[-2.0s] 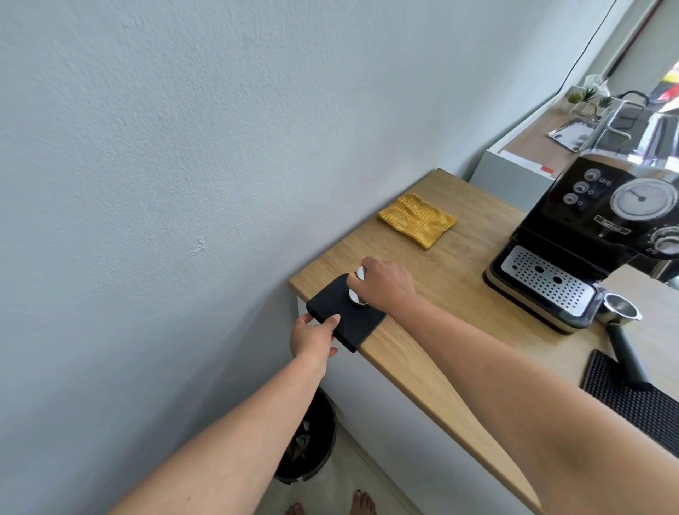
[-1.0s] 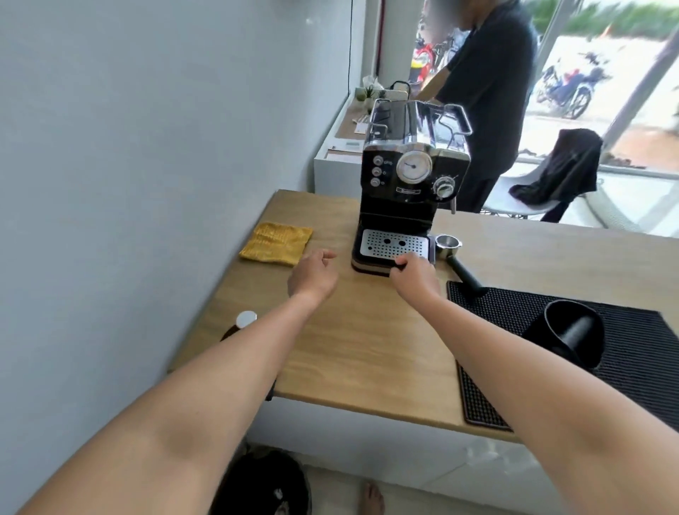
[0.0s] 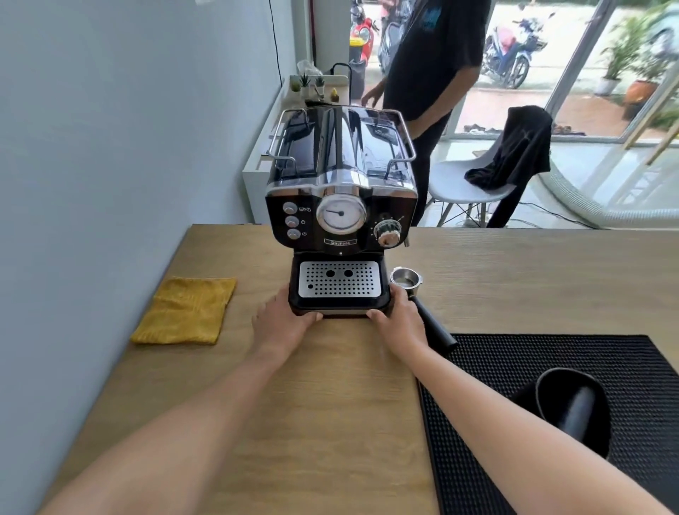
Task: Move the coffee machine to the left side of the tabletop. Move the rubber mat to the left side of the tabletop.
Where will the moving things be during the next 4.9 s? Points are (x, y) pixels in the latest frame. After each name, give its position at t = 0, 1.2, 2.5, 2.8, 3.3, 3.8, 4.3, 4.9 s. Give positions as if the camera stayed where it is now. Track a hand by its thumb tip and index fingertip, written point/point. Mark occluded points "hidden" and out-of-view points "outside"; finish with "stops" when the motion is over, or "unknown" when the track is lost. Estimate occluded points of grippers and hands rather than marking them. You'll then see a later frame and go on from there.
portafilter with black handle: (418, 304) (421, 300) (336, 268) stops
left hand: (321, 312)/(298, 285) (314, 304)/(284, 284) (313, 304)/(284, 285) (313, 304)/(283, 285) (317, 342)/(304, 321) (435, 419)/(421, 386) (464, 456)/(416, 421) (453, 434)/(438, 437)
right hand: (369, 311)/(392, 282) (432, 316)/(438, 304) (356, 281)/(361, 259) (382, 293)/(392, 270) (424, 352)/(423, 339) (594, 381)/(580, 359) outside outside

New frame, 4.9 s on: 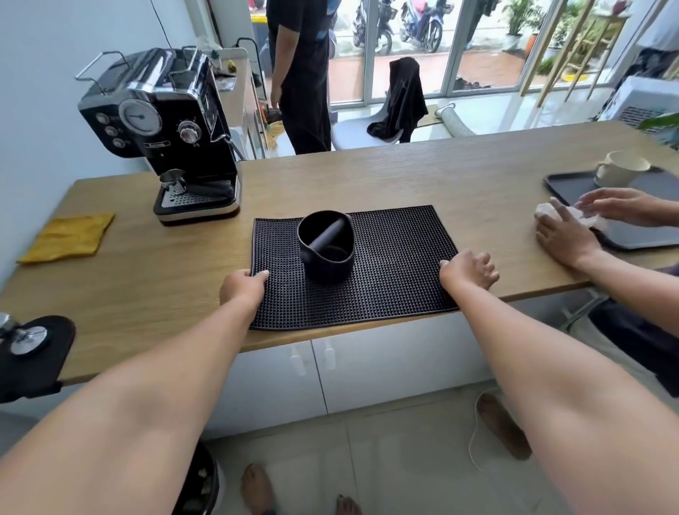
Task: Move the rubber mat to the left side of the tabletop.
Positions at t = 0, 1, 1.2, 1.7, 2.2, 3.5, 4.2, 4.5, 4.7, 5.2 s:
black textured rubber mat: (352, 268) (243, 289) (221, 291) (211, 291) stops
black knock box with crossbar: (326, 245) (326, 245) (326, 245) (326, 245) (326, 245) (326, 245) (161, 272) (169, 267) (205, 249) (283, 226)
left hand: (265, 269)/(261, 278) (135, 304)/(137, 308) (110, 310)/(109, 316) (99, 316)/(87, 323) (102, 314)/(96, 308) (84, 312)/(95, 302) (121, 288)/(119, 282) (126, 274)/(126, 269) (160, 251)/(157, 242) (245, 217)/(242, 210)
right hand: (449, 262)/(468, 263) (344, 264)/(346, 261) (320, 266)/(324, 265) (312, 272)/(317, 272) (314, 276)/(321, 277) (311, 285)/(321, 274) (176, 234)/(169, 243) (189, 234)/(182, 232) (224, 224)/(222, 221) (303, 216)/(301, 208)

